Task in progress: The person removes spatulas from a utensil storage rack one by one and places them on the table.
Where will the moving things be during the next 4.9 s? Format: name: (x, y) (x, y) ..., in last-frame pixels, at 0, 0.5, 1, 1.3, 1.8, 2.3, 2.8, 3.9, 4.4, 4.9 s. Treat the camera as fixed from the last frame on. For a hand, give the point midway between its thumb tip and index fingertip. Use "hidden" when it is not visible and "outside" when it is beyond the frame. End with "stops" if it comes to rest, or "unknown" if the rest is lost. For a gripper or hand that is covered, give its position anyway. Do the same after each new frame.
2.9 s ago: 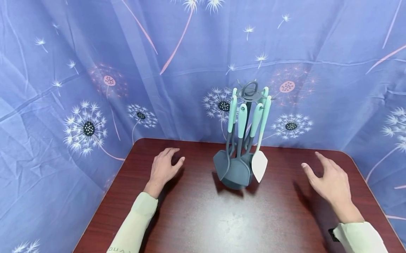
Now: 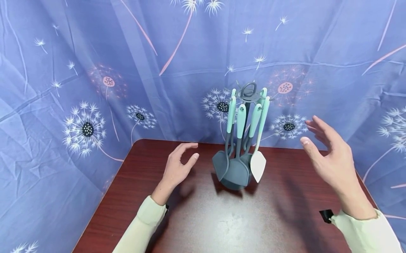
left hand: (200, 150) (205, 148) (210, 149) (213, 149) (217, 147) (219, 146) (222, 145) (226, 146) (227, 145) (229, 144)
right hand: (309, 129) (306, 126) (303, 120) (299, 115) (293, 110) (287, 106) (284, 104) (273, 100) (271, 98) (270, 94)

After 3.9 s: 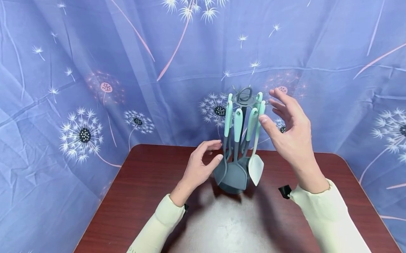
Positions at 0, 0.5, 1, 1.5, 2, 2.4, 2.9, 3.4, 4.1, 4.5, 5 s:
right hand: (269, 104) (267, 101) (265, 98) (264, 98) stops

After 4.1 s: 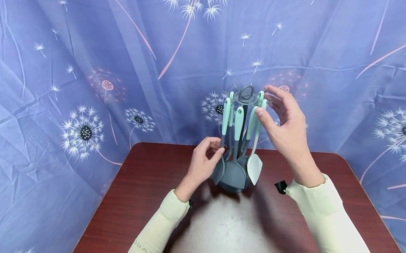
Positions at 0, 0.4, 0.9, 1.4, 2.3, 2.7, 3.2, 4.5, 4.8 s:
gray spatula with mint handle: (223, 141) (222, 141) (222, 141) (219, 141) (215, 144) (212, 145) (212, 147) (212, 158) (211, 160)
left hand: (226, 146) (225, 145) (224, 146) (222, 146) (218, 149) (216, 150) (215, 153) (215, 162) (214, 164)

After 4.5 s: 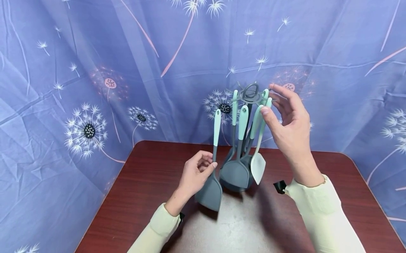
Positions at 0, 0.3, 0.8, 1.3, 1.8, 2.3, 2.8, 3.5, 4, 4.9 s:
gray spatula with mint handle: (214, 157) (214, 159) (213, 165) (214, 169) (213, 172) (212, 175) (211, 177) (210, 179) stops
left hand: (217, 161) (217, 163) (217, 168) (216, 171) (216, 174) (214, 176) (214, 178) (213, 180) (212, 181) (212, 184)

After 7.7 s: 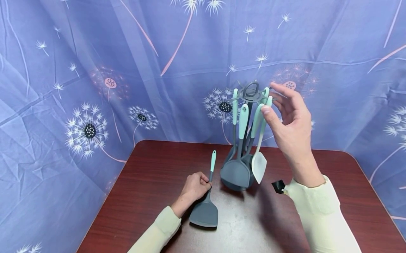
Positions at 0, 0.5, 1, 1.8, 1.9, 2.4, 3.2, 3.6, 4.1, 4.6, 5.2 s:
left hand: (212, 184) (212, 184) (212, 179) (217, 167) (218, 165) (222, 161) (227, 152) (229, 148) (231, 141) (234, 135) (237, 131)

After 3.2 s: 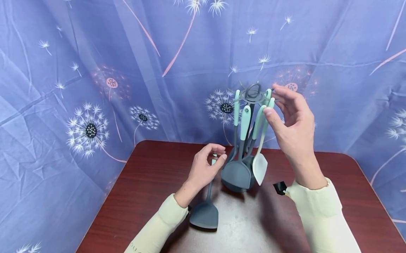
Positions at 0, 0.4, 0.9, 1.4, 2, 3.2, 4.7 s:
gray utensil with mint handle: (236, 132) (236, 132) (236, 132) (236, 132) (236, 132) (235, 130) (228, 128)
left hand: (228, 153) (230, 149) (232, 142) (235, 136) (238, 132) (238, 129) (232, 127)

